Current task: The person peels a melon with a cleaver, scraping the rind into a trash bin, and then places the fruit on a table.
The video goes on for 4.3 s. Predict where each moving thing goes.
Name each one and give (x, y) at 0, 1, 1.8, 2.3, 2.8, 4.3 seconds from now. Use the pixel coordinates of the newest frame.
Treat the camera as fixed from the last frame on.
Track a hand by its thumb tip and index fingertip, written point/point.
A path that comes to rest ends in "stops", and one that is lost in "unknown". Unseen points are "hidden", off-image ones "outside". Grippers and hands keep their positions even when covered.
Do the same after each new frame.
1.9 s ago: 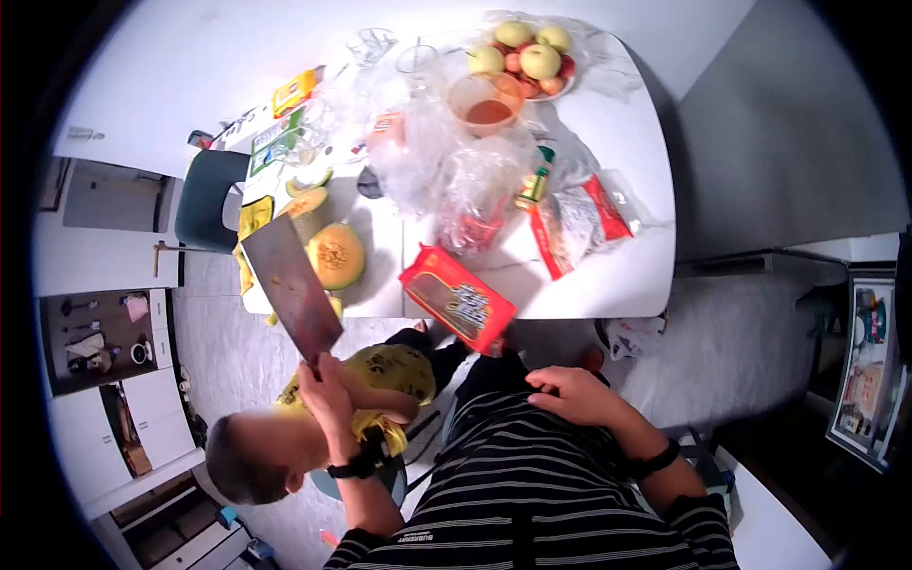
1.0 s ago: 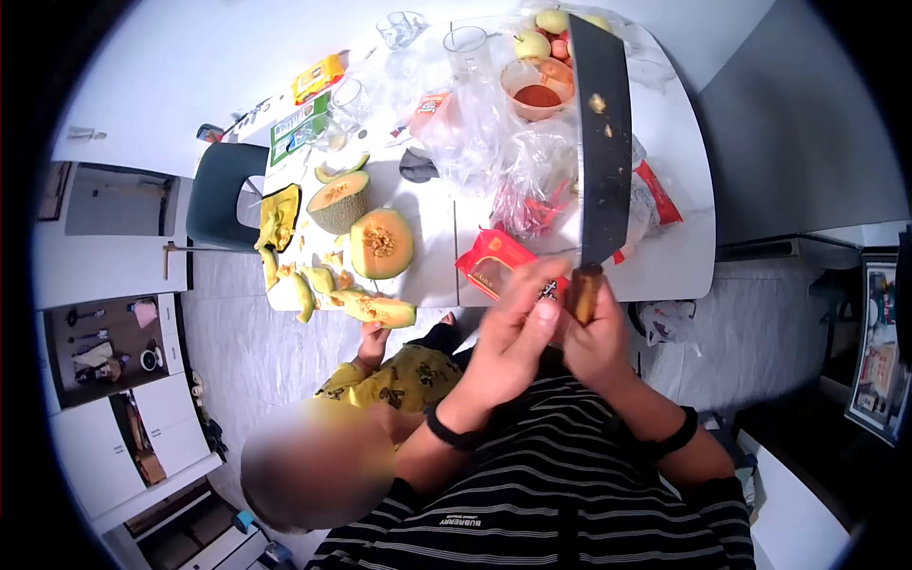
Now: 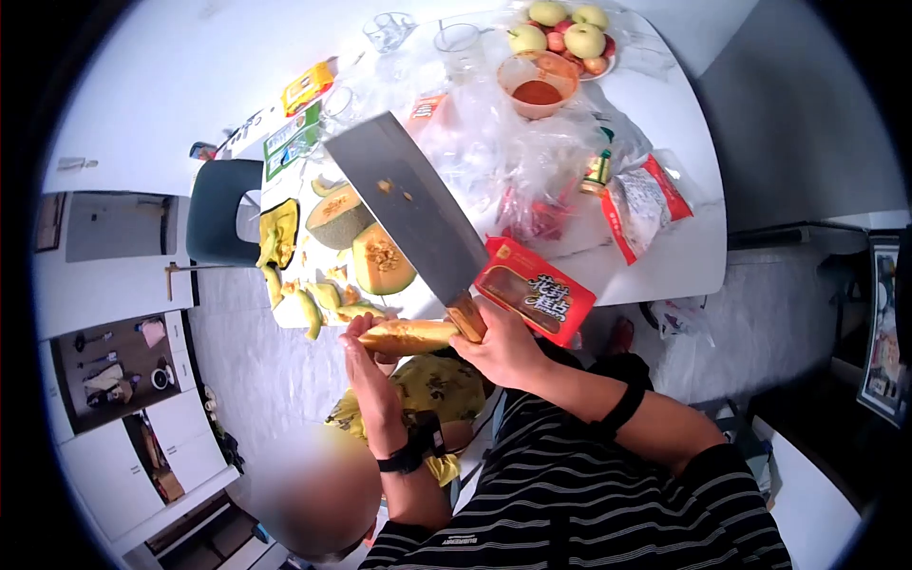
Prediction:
steel cleaver with wooden handle: (410, 214) (835, 311) (831, 328) (821, 324) (823, 330) (790, 325)
thin cantaloupe slice: (408, 336) (804, 344) (791, 303) (794, 308) (793, 308) (773, 304)
left hand: (338, 337)/(361, 317) (792, 353)/(787, 328) (777, 306)/(789, 285) (782, 314)/(794, 292) (785, 314)/(792, 294) (765, 306)/(765, 286)
right hand: (455, 339)/(467, 317) (804, 368)/(801, 362) (807, 398)/(798, 393) (800, 394)/(797, 382) (805, 387)/(793, 387) (776, 368)/(772, 365)

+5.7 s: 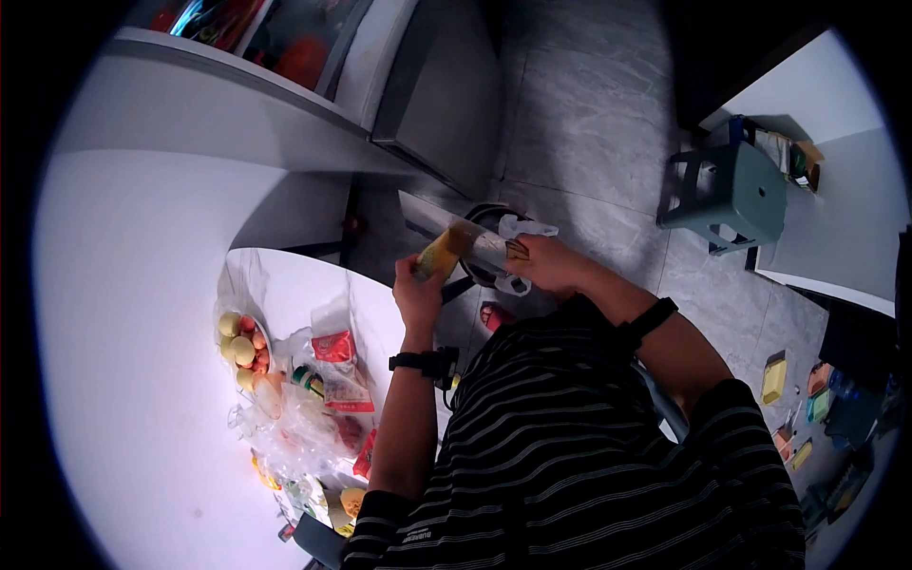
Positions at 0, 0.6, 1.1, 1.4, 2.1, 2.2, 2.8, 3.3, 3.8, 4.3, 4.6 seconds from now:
steel cleaver with wooden handle: (459, 235) (458, 227) (473, 227) (477, 267) (489, 264) (500, 249) (495, 223) (480, 224) (478, 220) (469, 227) (473, 220)
thin cantaloupe slice: (439, 255) (440, 255) (434, 258) (423, 252) (419, 259) (435, 269) (434, 257) (431, 256) (436, 248) (442, 244) (445, 247)
left hand: (437, 269)/(416, 259) (436, 267)/(416, 258) (421, 260)/(417, 260) (404, 260)/(410, 261) (415, 267)/(418, 271) (418, 266)/(420, 269) (426, 274)/(414, 255) (424, 271)/(412, 250) (430, 261)/(416, 239) (436, 253)/(427, 229) (438, 260)/(426, 235)
right hand: (506, 267)/(516, 258) (506, 261)/(517, 249) (533, 268)/(539, 255) (555, 285)/(554, 265) (563, 282)/(558, 267) (565, 278)/(563, 262) (542, 265)/(546, 271) (525, 262)/(532, 273) (521, 263)/(527, 270) (508, 259)/(520, 261) (509, 253)/(521, 250)

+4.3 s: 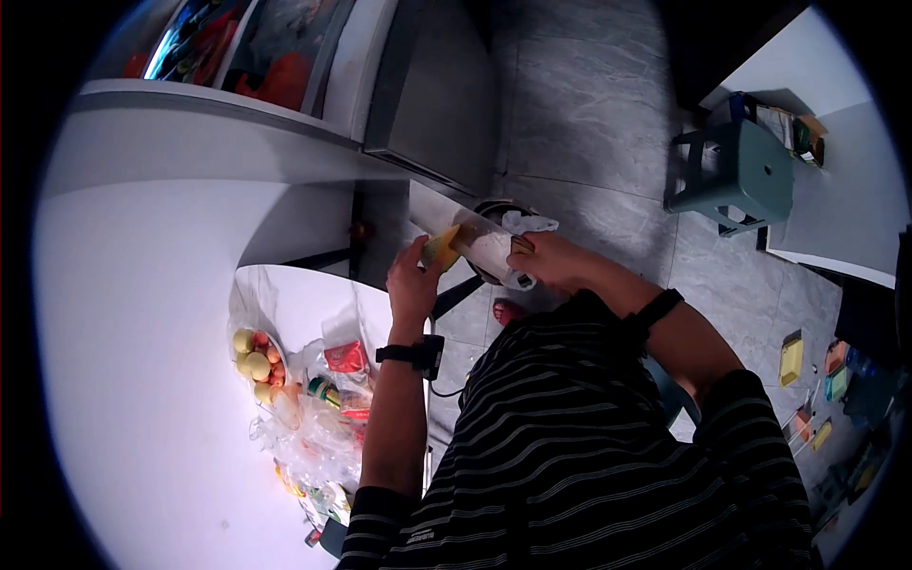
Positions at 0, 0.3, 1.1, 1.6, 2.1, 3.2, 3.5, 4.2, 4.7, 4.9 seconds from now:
steel cleaver with wooden handle: (466, 232) (471, 225) (476, 224) (483, 235) (486, 220) (483, 211) (465, 222) (442, 246) stops
thin cantaloupe slice: (442, 251) (445, 254) (458, 260) (444, 264) (438, 263) (439, 263) (430, 272) (410, 277) stops
left hand: (436, 261)/(425, 237) (439, 268)/(426, 243) (448, 266)/(436, 254) (433, 263)/(434, 260) (432, 271)/(420, 258) (428, 283)/(422, 263) (414, 295)/(417, 272) (413, 289)/(397, 275) stops
right hand: (507, 262)/(520, 262) (509, 255)/(522, 251) (516, 257)/(528, 247) (528, 266)/(539, 269) (531, 252)/(540, 258) (531, 243)/(536, 251) (534, 241)/(543, 252) (511, 268)/(520, 276) stops

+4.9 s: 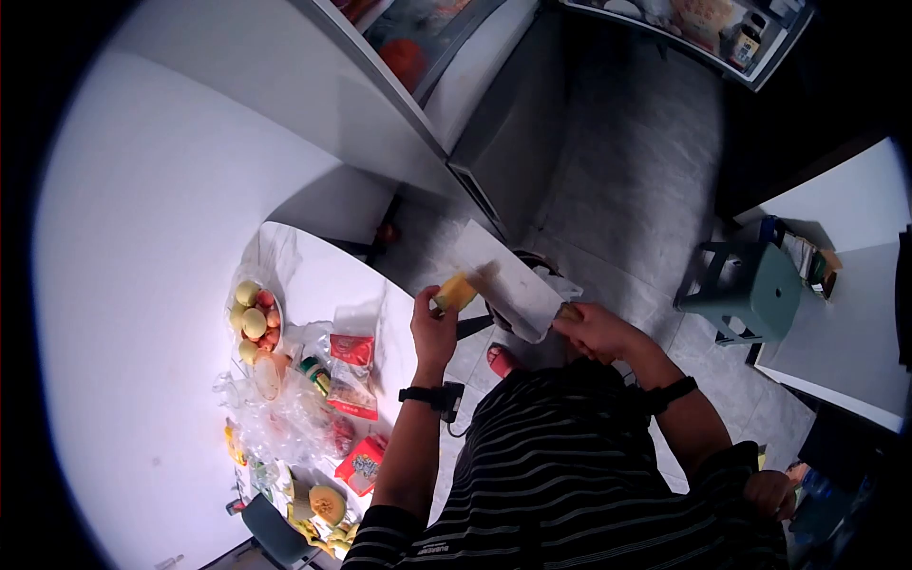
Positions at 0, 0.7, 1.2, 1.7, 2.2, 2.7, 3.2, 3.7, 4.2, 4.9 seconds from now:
steel cleaver with wooden handle: (504, 281) (501, 282) (526, 273) (525, 258) (461, 296) (460, 297) (487, 286) (514, 265) (493, 279) (512, 274)
thin cantaloupe slice: (455, 294) (458, 299) (453, 301) (449, 309) (427, 308) (439, 283) (431, 297) (451, 298) (452, 290) (449, 283)
left hand: (451, 305)/(437, 288) (452, 308)/(438, 295) (439, 307)/(433, 294) (435, 325)/(423, 303) (426, 329)/(408, 307) (431, 309)/(411, 291) (443, 311)/(426, 285) (449, 312)/(433, 286) (452, 305)/(438, 279) (461, 299)/(444, 271)
right hand: (553, 323)/(559, 327) (548, 327)/(555, 332) (565, 324)/(573, 326) (573, 321)/(575, 331) (538, 367)/(542, 342) (531, 372)/(536, 349) (552, 358)/(553, 360) (574, 347)/(575, 352) (553, 359)/(555, 346) (577, 335)/(559, 348)

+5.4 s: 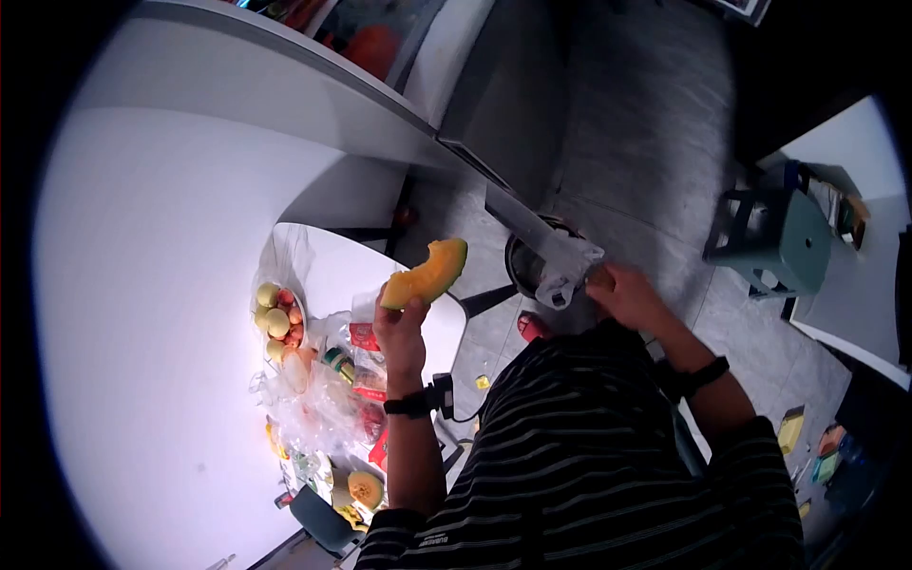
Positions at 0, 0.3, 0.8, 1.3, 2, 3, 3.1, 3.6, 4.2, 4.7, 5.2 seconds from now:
steel cleaver with wooden handle: (539, 235) (509, 226) (490, 267) (510, 262) (536, 244) (512, 273) (515, 278) (532, 271) (555, 263) (531, 270) (520, 279)
thin cantaloupe slice: (426, 278) (436, 276) (421, 269) (428, 266) (428, 276) (440, 284) (442, 285) (441, 313) (410, 361) (330, 506) (361, 500)
left hand: (414, 297)/(401, 277) (424, 290)/(419, 276) (432, 278)/(420, 263) (430, 278)/(417, 265) (424, 291)/(417, 280) (442, 300)/(426, 284) (444, 302)/(428, 288) (449, 319)/(437, 307) (427, 360)/(422, 345) (377, 507)/(368, 502) (400, 499)/(391, 500)
right hand: (589, 291)/(600, 279) (574, 294)/(579, 296) (564, 314)/(560, 324) (579, 319)/(577, 315) (595, 301)/(599, 290) (590, 317)/(592, 299) (592, 320)/(593, 296) (601, 320)/(606, 317) (604, 294)/(614, 295) (575, 284)/(585, 286) (561, 295)/(573, 296)

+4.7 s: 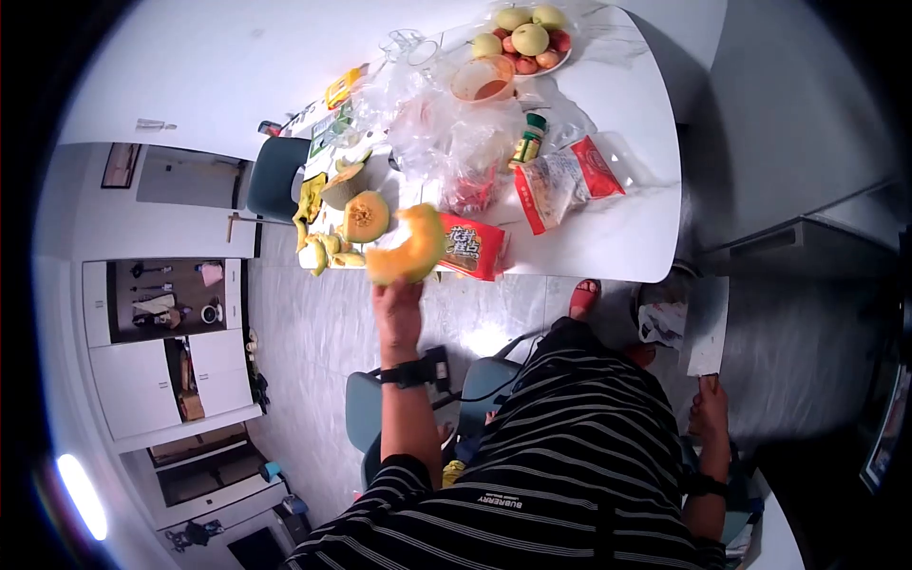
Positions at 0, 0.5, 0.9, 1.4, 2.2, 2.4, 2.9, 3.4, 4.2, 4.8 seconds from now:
steel cleaver with wooden handle: (704, 328) (699, 323) (696, 327) (693, 329) (688, 326) (691, 329) (703, 329) (720, 324) (771, 274) (778, 302)
thin cantaloupe slice: (410, 251) (383, 246) (386, 235) (394, 224) stops
thick round cantaloupe piece with seeds: (366, 217) (366, 217) (366, 217) (366, 217) (369, 215) (370, 216) (342, 219) (312, 170) (703, 320) (712, 339)
left hand: (398, 277)/(389, 256) (386, 269)/(375, 259) (384, 259)/(376, 248) (361, 235)/(355, 230) (364, 228)/(369, 226) (360, 226)/(369, 226) (333, 232)/(333, 224) (281, 194)/(314, 152) (684, 327)/(694, 310) (709, 356)/(705, 329)
right hand: (705, 376)/(701, 382) (701, 370)/(698, 378) (694, 371)/(692, 378) (691, 375)/(688, 383) (687, 373)/(685, 381) (692, 375)/(688, 383) (698, 376)/(695, 384) (711, 376)/(707, 383) (746, 358)/(731, 360) (742, 365)/(730, 362)

